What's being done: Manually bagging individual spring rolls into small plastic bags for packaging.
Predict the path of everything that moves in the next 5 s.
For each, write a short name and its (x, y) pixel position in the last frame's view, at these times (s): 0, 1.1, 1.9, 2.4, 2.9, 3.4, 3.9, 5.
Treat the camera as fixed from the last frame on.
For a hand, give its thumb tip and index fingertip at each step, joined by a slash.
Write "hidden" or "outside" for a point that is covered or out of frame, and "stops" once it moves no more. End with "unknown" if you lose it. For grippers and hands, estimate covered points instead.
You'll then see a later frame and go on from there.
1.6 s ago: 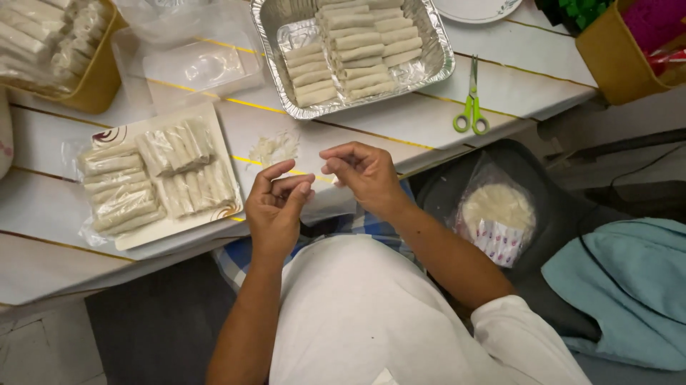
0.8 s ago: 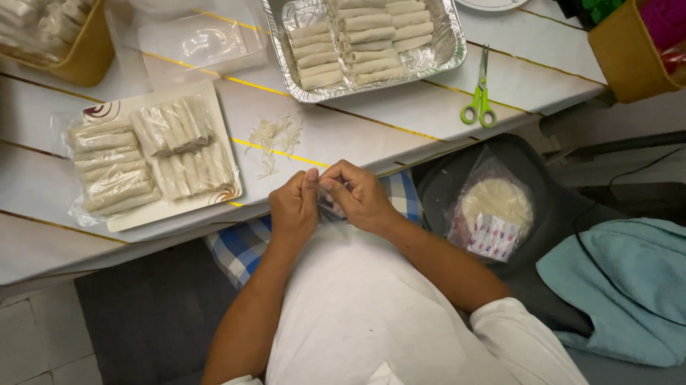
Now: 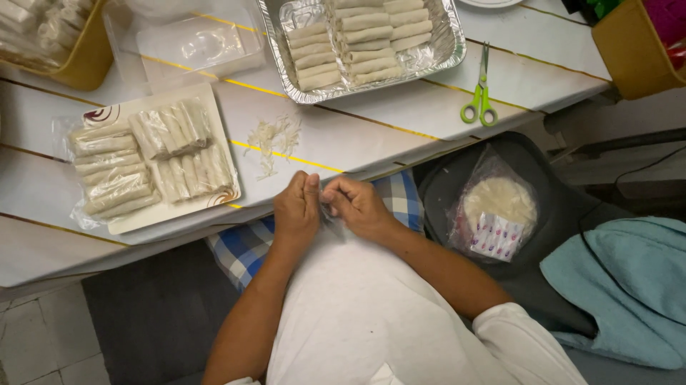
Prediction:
small clear plastic bag: (328, 214) (330, 207) (336, 209) (337, 206) (338, 200) (324, 178) (327, 166) (326, 148)
left hand: (311, 176)/(312, 195) (324, 182)/(324, 183) (325, 179)/(325, 189) (323, 179)/(321, 202) (331, 178)/(325, 203) (319, 161)/(320, 163) (318, 144)/(320, 156) (315, 134)/(306, 153)
right hand: (325, 192)/(324, 203) (331, 187)/(331, 188) (329, 191)/(332, 183) (335, 186)/(342, 198) (337, 177)/(337, 191) (326, 165)/(326, 163) (326, 149)/(335, 163) (330, 128)/(327, 136)

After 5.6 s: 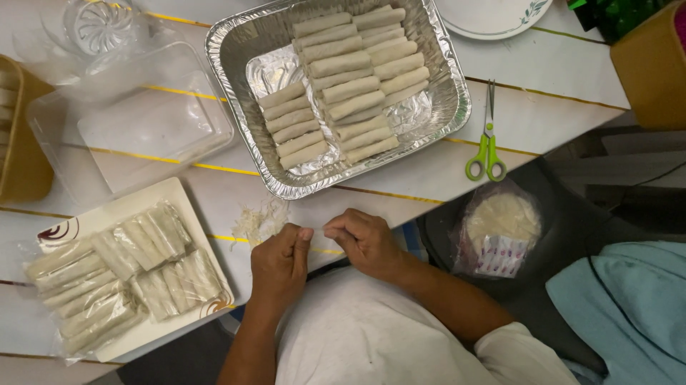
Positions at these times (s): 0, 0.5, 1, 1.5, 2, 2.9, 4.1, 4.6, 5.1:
small clear plastic bag: (320, 243) (320, 236) (329, 262) (338, 248) (336, 241) (334, 224) (372, 222) (364, 251) (344, 261)
left hand: (305, 227)/(304, 251) (304, 227)/(305, 236) (321, 234)/(305, 263) (331, 249)/(322, 233) (320, 238)/(323, 245) (316, 224)/(303, 231) (361, 230)/(356, 205) (354, 228)/(351, 257) (325, 245)/(334, 243)
right hand: (327, 227)/(327, 234) (330, 219)/(327, 227) (325, 245)/(322, 245) (349, 229)/(340, 238) (347, 222)/(352, 238) (348, 204)/(348, 213) (396, 218)/(395, 233) (365, 232)/(370, 251) (348, 237)/(348, 247)

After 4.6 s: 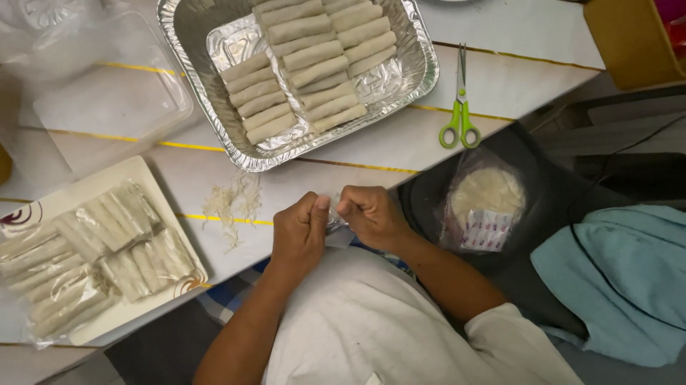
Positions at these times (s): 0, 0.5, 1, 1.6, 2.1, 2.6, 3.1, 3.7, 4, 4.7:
small clear plastic bag: (336, 220) (314, 230) (298, 238) (310, 238) (304, 229) (303, 229) (303, 226) (300, 231) (307, 237) (297, 231)
left hand: (322, 196)/(322, 226) (292, 213)/(302, 212) (280, 216)/(289, 237) (296, 217)/(300, 224) (284, 207)/(292, 229) (292, 212)/(293, 217) (288, 211)/(295, 233) (276, 208)/(287, 213) (286, 211)/(296, 226) (276, 208)/(282, 214)
right hand: (336, 201)/(342, 221) (316, 205)/(318, 217) (298, 228)/(290, 226) (310, 214)/(322, 232) (305, 214)/(310, 225) (308, 206)/(299, 207) (298, 212)/(307, 221) (305, 217)/(300, 216) (306, 217)/(317, 227) (302, 218)/(311, 220)

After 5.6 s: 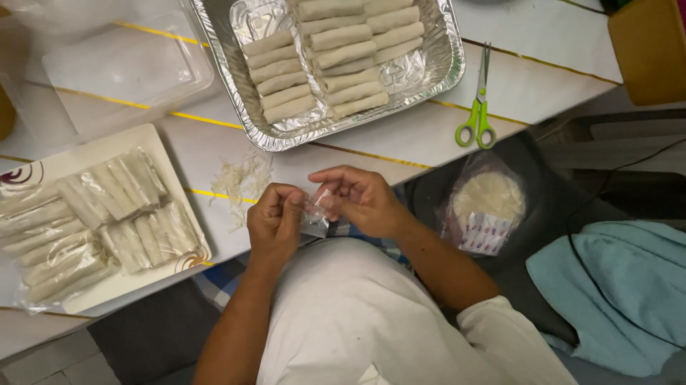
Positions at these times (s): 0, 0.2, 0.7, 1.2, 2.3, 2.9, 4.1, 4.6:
small clear plastic bag: (315, 215) (321, 211) (321, 215) (325, 220) (318, 218) (312, 222) (329, 228) (326, 224)
left hand: (296, 192)/(302, 200) (304, 191)/(310, 207) (306, 191)/(309, 206) (315, 197)/(316, 206) (298, 194)/(303, 206) (290, 191)/(299, 211) (310, 202)/(315, 223) (324, 207)/(322, 208)
right hand: (321, 203)/(314, 179) (324, 194)/(316, 190) (322, 198)/(319, 197) (320, 201)/(329, 206) (319, 201)/(322, 213) (311, 215)/(314, 209) (323, 202)/(320, 209) (318, 203)/(321, 202)

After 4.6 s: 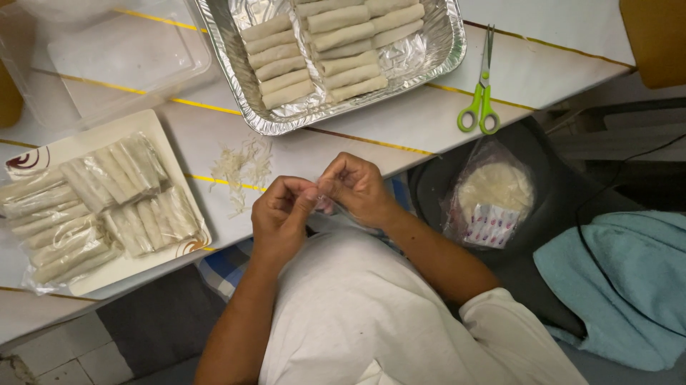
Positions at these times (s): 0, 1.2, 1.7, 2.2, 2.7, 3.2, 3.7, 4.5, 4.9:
small clear plastic bag: (324, 206) (311, 198) (307, 200) (303, 195) (306, 199) (306, 200) (302, 201) (305, 192) (306, 190)
left hand: (322, 189)/(320, 190) (289, 179)/(294, 189) (277, 176)/(291, 201) (267, 175)/(279, 184) (297, 185)/(294, 177) (288, 179)/(294, 199) (280, 175)/(287, 190) (290, 182)/(280, 177) (294, 184)/(277, 184)
right hand: (316, 185)/(319, 185) (313, 190)/(307, 182) (310, 185)/(314, 192) (319, 179)/(312, 182) (309, 191)/(317, 190) (312, 177)/(307, 186) (303, 192)/(315, 187) (311, 189)/(323, 164) (310, 189)/(314, 173)

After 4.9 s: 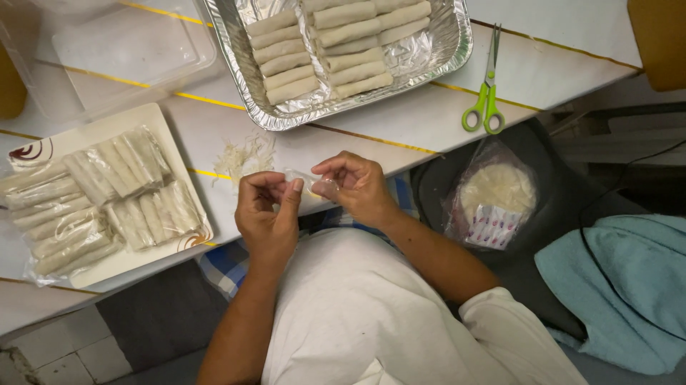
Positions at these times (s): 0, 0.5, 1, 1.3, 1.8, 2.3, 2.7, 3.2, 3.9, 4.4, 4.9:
small clear plastic bag: (309, 186) (316, 192) (314, 192) (317, 201) (301, 205) (301, 212) (310, 231) (307, 233) (296, 204) (310, 192) (302, 191)
left hand: (297, 180)/(280, 179) (315, 184)/(301, 165) (300, 178)/(288, 169) (304, 181)/(304, 178) (281, 180)/(274, 177) (298, 195)/(293, 178) (297, 203)/(299, 213) (282, 204)/(290, 231) (282, 201)/(283, 201) (295, 183)/(292, 174) (314, 195)/(299, 183)
right hand: (313, 185)/(318, 169) (316, 180)/(320, 187) (312, 182)/(304, 178) (312, 183)/(318, 186) (299, 194)/(321, 192) (301, 203)/(308, 192) (309, 205)/(309, 207) (307, 222)/(303, 219) (316, 195)/(311, 193) (313, 194)/(325, 196) (310, 191)/(329, 188)

